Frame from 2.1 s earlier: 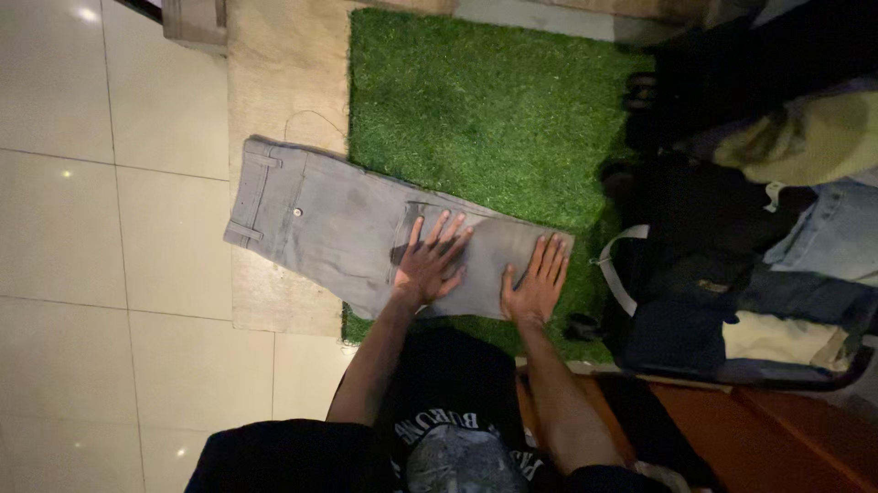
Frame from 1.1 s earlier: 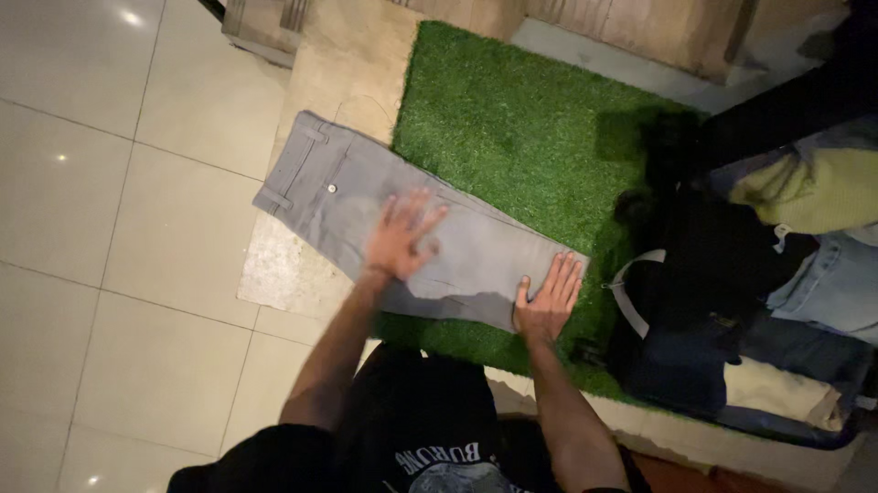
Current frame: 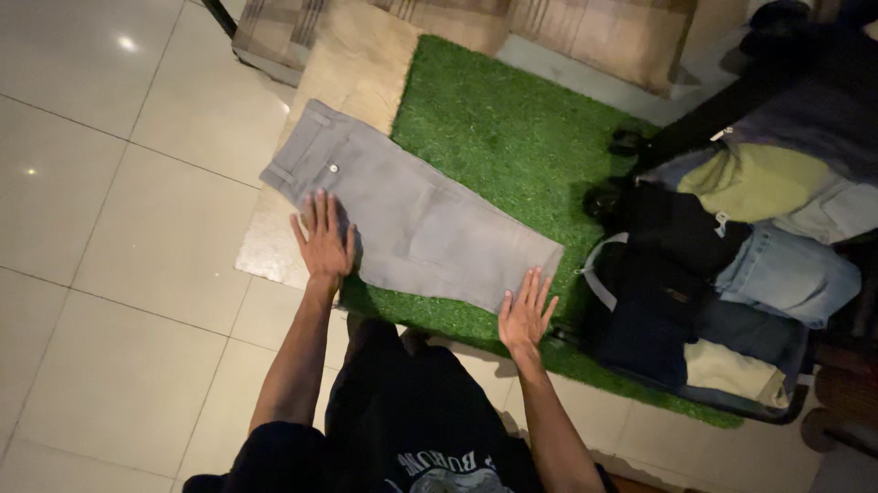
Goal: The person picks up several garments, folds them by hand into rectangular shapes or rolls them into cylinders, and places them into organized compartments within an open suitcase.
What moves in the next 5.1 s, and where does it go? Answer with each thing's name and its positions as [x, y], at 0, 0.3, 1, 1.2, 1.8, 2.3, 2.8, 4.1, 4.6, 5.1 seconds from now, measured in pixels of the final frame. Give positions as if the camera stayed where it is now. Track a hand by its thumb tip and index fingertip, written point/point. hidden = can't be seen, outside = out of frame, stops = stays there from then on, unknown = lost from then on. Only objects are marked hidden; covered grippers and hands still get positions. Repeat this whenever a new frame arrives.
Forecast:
grey trousers: [412, 219] [425, 226] [446, 235] [438, 225] [466, 239] [455, 242] [453, 246] [447, 231] stops
left hand: [352, 225]/[330, 192] [341, 205]/[313, 172] [412, 242]/[415, 194] [453, 265]/[468, 229] [472, 283]/[482, 250] [473, 278]/[484, 240] [467, 276]/[478, 239] [411, 196]/[411, 188] [403, 202]/[395, 161] [438, 228]/[451, 194]
right hand: [508, 292]/[533, 269] [463, 279]/[498, 252] [510, 313]/[547, 303] [540, 309]/[581, 307] [589, 307]/[603, 309] [565, 303]/[585, 303] [577, 314]/[578, 306] [461, 265]/[489, 243] [452, 260]/[483, 234] [454, 249]/[482, 224]

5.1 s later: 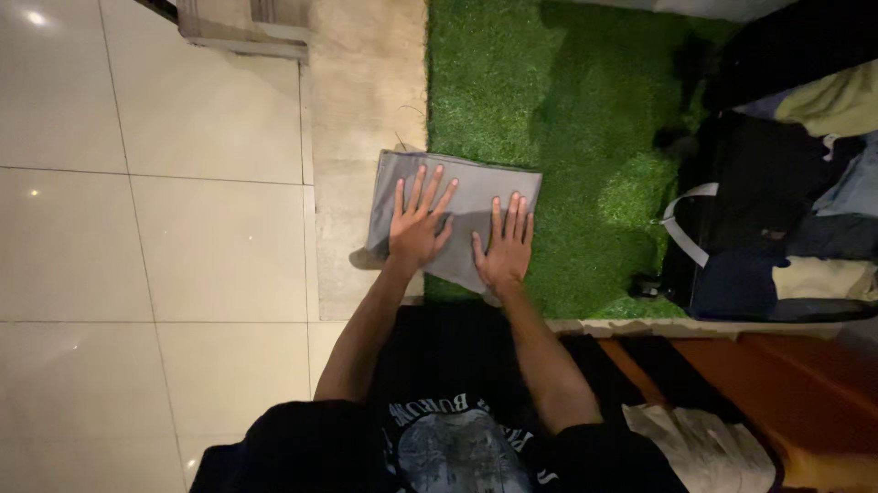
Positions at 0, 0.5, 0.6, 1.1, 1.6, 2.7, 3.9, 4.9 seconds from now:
grey trousers: [457, 219] [452, 209] [451, 212] [450, 213] [447, 200] [481, 196] [483, 223] [487, 195]
left hand: [451, 219]/[456, 179] [446, 212]/[449, 171] [446, 212]/[448, 171] [407, 193]/[351, 173] [384, 188]/[362, 164] [432, 280]/[394, 248] [415, 300]/[447, 272] [435, 223]/[425, 217]
right hand: [474, 232]/[497, 198] [471, 231]/[493, 194] [471, 232]/[493, 194] [479, 225]/[511, 193] [497, 208]/[502, 191] [535, 250]/[547, 239] [541, 302]/[524, 275] [538, 232]/[542, 229]

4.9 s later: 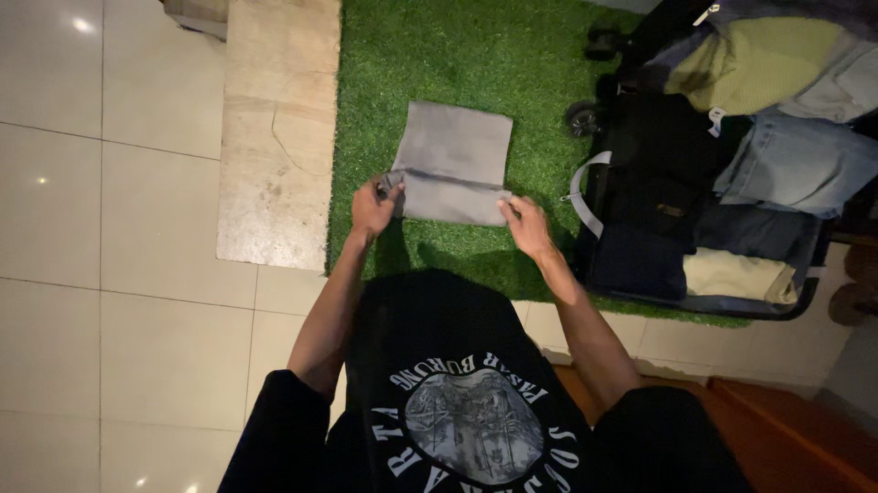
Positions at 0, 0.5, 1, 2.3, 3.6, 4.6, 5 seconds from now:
left hand: [402, 186]/[394, 183] [402, 212]/[379, 186] [419, 217]/[425, 182] [414, 199]/[432, 155] [438, 149]/[433, 131] [440, 169]/[429, 144] [439, 160]/[423, 122]
right hand: [500, 206]/[505, 207] [499, 223]/[491, 199] [480, 232]/[480, 198] [492, 209]/[485, 161] [475, 163]/[487, 139] [479, 167]/[487, 151] [490, 179]/[513, 158]

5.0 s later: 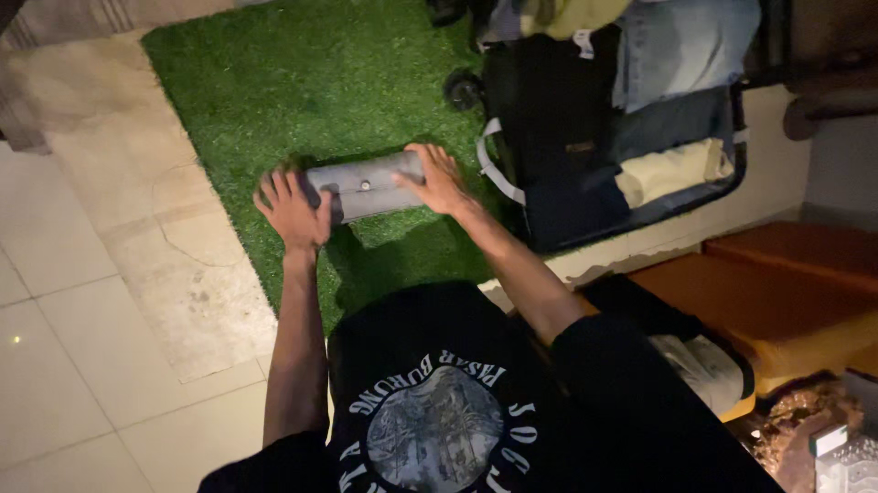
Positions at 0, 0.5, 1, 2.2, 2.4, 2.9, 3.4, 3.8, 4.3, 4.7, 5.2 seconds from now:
grey trousers: [361, 189] [373, 208] [403, 248] [576, 237] [606, 224] [641, 178] [659, 120] [598, 86] [580, 77] [575, 72] [573, 74]
left hand: [333, 189]/[298, 160] [350, 216]/[360, 175] [401, 273]/[389, 230] [558, 267]/[549, 229] [584, 259]/[576, 219] [617, 200]/[597, 164] [616, 147]/[613, 103] [559, 101]/[561, 57] [536, 103]/[534, 48] [558, 69]/[549, 14] [551, 74]/[535, 20]
right hand: [396, 180]/[410, 147] [410, 236]/[422, 188] [433, 234]/[458, 209] [635, 229]/[585, 203] [660, 218]/[618, 190] [699, 179]/[654, 157] [687, 143]/[678, 117] [618, 116]/[633, 84] [594, 117]/[631, 80] [591, 50]/[618, 12] [592, 59]/[624, 20]

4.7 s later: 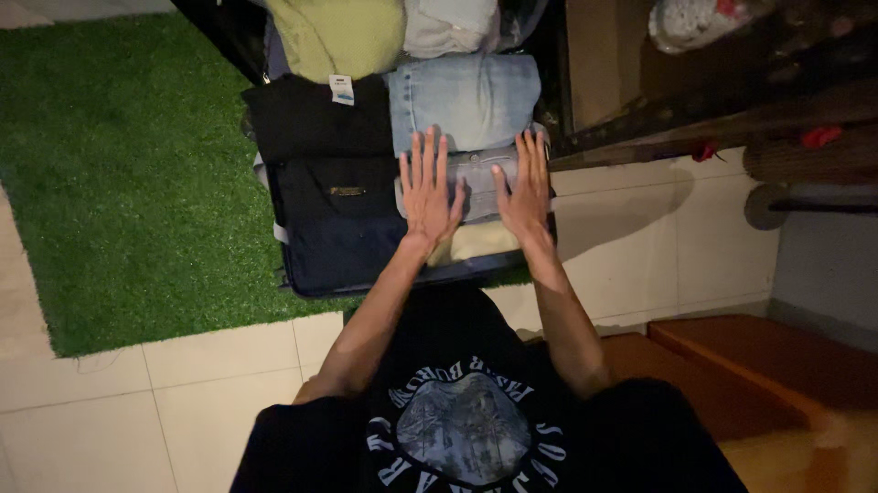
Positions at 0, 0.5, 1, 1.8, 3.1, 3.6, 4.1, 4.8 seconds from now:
grey trousers: [475, 186] [459, 157] [476, 180] [458, 212] [477, 120] [471, 137] [438, 189] [716, 484]
left hand: [458, 182]/[438, 135] [456, 185]/[432, 137] [459, 184]/[435, 134] [436, 216]/[441, 164] [451, 181]/[436, 134] [449, 182]/[434, 138] [437, 227]/[418, 182] [452, 277]/[449, 239]
right hand: [495, 166]/[521, 134] [496, 174]/[526, 142] [493, 180]/[524, 145] [492, 206]/[495, 158] [480, 173]/[510, 132] [477, 177]/[507, 133] [478, 199]/[516, 165] [509, 253]/[540, 232]

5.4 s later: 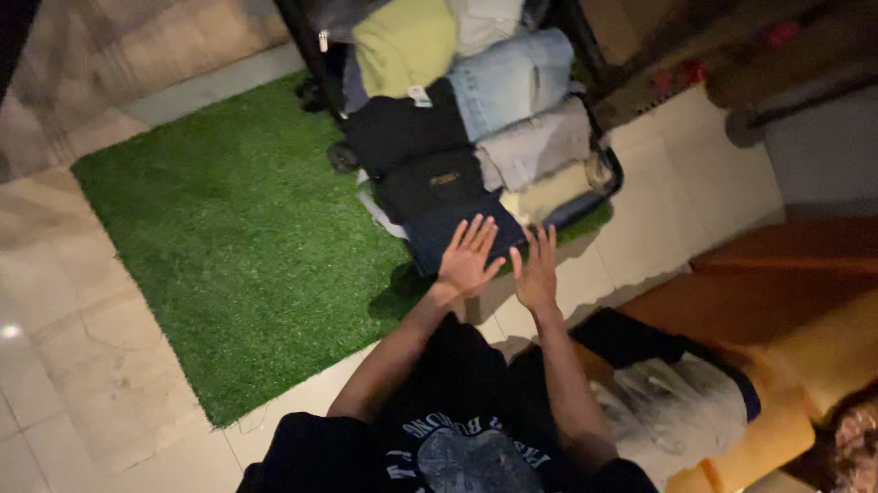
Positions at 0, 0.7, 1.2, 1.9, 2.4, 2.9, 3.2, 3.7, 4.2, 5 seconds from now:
beige shorts: [675, 414] [675, 414] [675, 414] [587, 340] [586, 339] [602, 338] [585, 337] [516, 373] [489, 385] [501, 369]
left hand: [503, 261]/[493, 225] [529, 295]/[522, 265] [533, 322]/[540, 282] [523, 376]/[546, 350] [534, 366]/[559, 343] [563, 412]/[592, 365] [550, 374]/[552, 349] [506, 405]/[530, 382] [462, 403]/[486, 367] [408, 421]/[407, 365]
right hand: [513, 250]/[527, 229] [547, 368]/[578, 331] [615, 427]/[655, 437] [592, 407]/[583, 404] [599, 400]/[602, 404] [578, 390]/[585, 383] [566, 396]/[580, 386] [560, 395]/[607, 411] [542, 411]/[569, 386] [621, 407]/[635, 390]

